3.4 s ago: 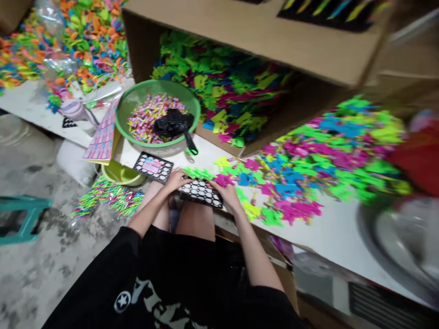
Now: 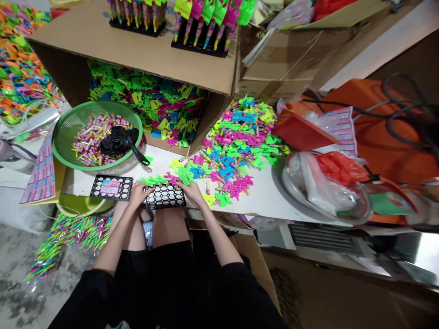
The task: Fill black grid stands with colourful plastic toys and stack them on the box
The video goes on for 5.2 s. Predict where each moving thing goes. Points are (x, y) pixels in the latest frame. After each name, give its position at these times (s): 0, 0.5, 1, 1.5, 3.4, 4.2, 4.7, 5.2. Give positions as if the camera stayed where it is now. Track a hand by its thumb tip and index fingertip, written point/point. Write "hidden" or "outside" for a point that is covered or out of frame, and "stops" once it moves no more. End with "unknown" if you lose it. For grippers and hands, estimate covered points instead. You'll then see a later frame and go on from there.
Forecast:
yellow-green plastic toy: (209, 198) (209, 198) (204, 194) (198, 190) (184, 183) hidden hidden hidden
green plastic toy: (223, 198) (223, 198) (223, 198) (223, 198) (223, 198) (217, 199) (155, 194) (149, 190)
left hand: (153, 189)/(149, 189) (153, 188)/(150, 189) (153, 187)/(148, 189) (153, 187)/(148, 188) (152, 186)/(148, 188) (153, 203)/(145, 191) (153, 205)/(147, 194) (145, 201)/(146, 193)
right hand: (177, 183)/(177, 186) (172, 184)/(170, 178) (190, 183)/(186, 183) (204, 186)/(201, 184) (188, 185)/(186, 181) (207, 206)/(215, 204) (146, 196)/(146, 193) (145, 195)/(144, 192)

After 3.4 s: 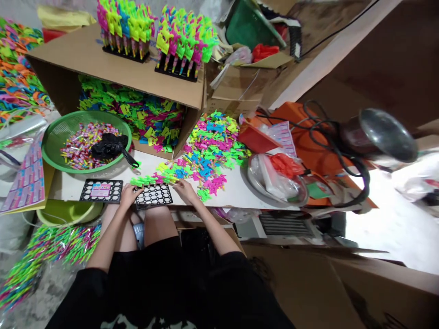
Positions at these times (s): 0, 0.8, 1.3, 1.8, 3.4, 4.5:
green plastic toy: (204, 194) (200, 195) (146, 193) (141, 191) (143, 187) (142, 191)
left hand: (143, 189)/(139, 191) (144, 204)/(136, 193) (144, 206)/(138, 196) (137, 203)/(137, 195) unknown
right hand: (175, 186)/(173, 182) (193, 202)/(199, 201) (138, 196)/(138, 195) (137, 196)/(135, 194) (158, 188)/(156, 193) (154, 191)/(152, 195)

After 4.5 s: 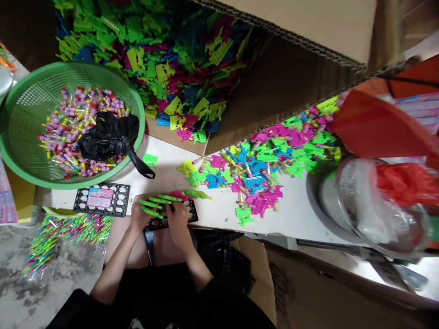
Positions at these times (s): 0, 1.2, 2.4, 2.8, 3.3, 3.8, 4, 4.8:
black grid stand: (171, 213) (171, 213) hidden (168, 205) (170, 209) (170, 211) (169, 213) (171, 228)
green plastic toy: (244, 215) (244, 215) (244, 215) (239, 208) (221, 197) (207, 212) (178, 207) (161, 198)
right hand: (169, 202)/(166, 205) (168, 203)/(166, 205) (173, 208)/(169, 203) (236, 215)/(233, 204) (233, 205)/(231, 198) (192, 215)/(191, 211) (164, 212)/(162, 209) (156, 207)/(154, 206)

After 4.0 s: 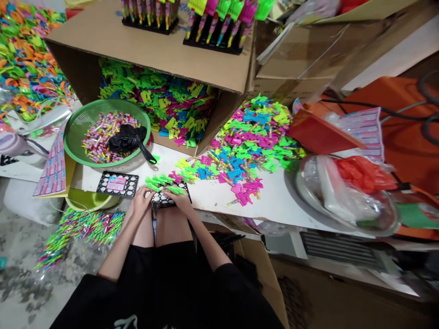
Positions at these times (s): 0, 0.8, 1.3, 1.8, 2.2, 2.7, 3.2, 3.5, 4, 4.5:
green plastic toy: (176, 190) (164, 185) (164, 185) (163, 186) (161, 187) (159, 185) hidden hidden hidden hidden
pink plastic toy: hidden hidden hidden hidden hidden (242, 196) (242, 196) (242, 196) (245, 195) (233, 193)
left hand: (154, 192)/(152, 192) (151, 194)/(145, 184) (156, 194)/(157, 184) (155, 194)/(157, 184) (153, 194)/(156, 185) (152, 193)/(153, 185) (153, 194)/(154, 185) (154, 193)/(156, 179) stops

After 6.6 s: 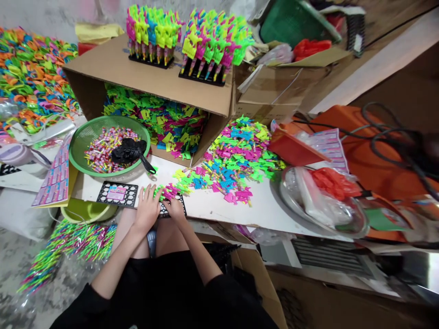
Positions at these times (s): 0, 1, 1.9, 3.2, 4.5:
pink plastic toy: hidden (231, 197) (210, 201) (184, 195) (176, 190)
left hand: (158, 202)/(162, 189) (156, 203)/(156, 189) (168, 228)/(173, 213) (167, 224)/(173, 209) (169, 224)/(173, 210)
right hand: (163, 201)/(163, 199) (166, 201)/(165, 198) (213, 198)/(213, 194) (174, 196)/(174, 195) (172, 195)/(171, 195)

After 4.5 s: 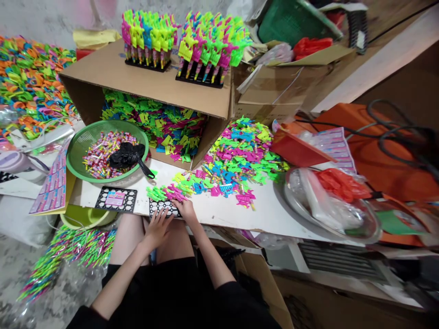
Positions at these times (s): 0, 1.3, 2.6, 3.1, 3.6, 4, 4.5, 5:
blue plastic toy: hidden (227, 188) (227, 188) (214, 193) (210, 200) (192, 200) (189, 198) (185, 198)
right hand: (172, 200)/(170, 200) (171, 199)/(170, 200) (195, 193)/(192, 187) (209, 203)/(212, 199) (197, 207)/(197, 204) (181, 201)/(180, 198) (179, 199)/(178, 198) (177, 200)/(176, 199)

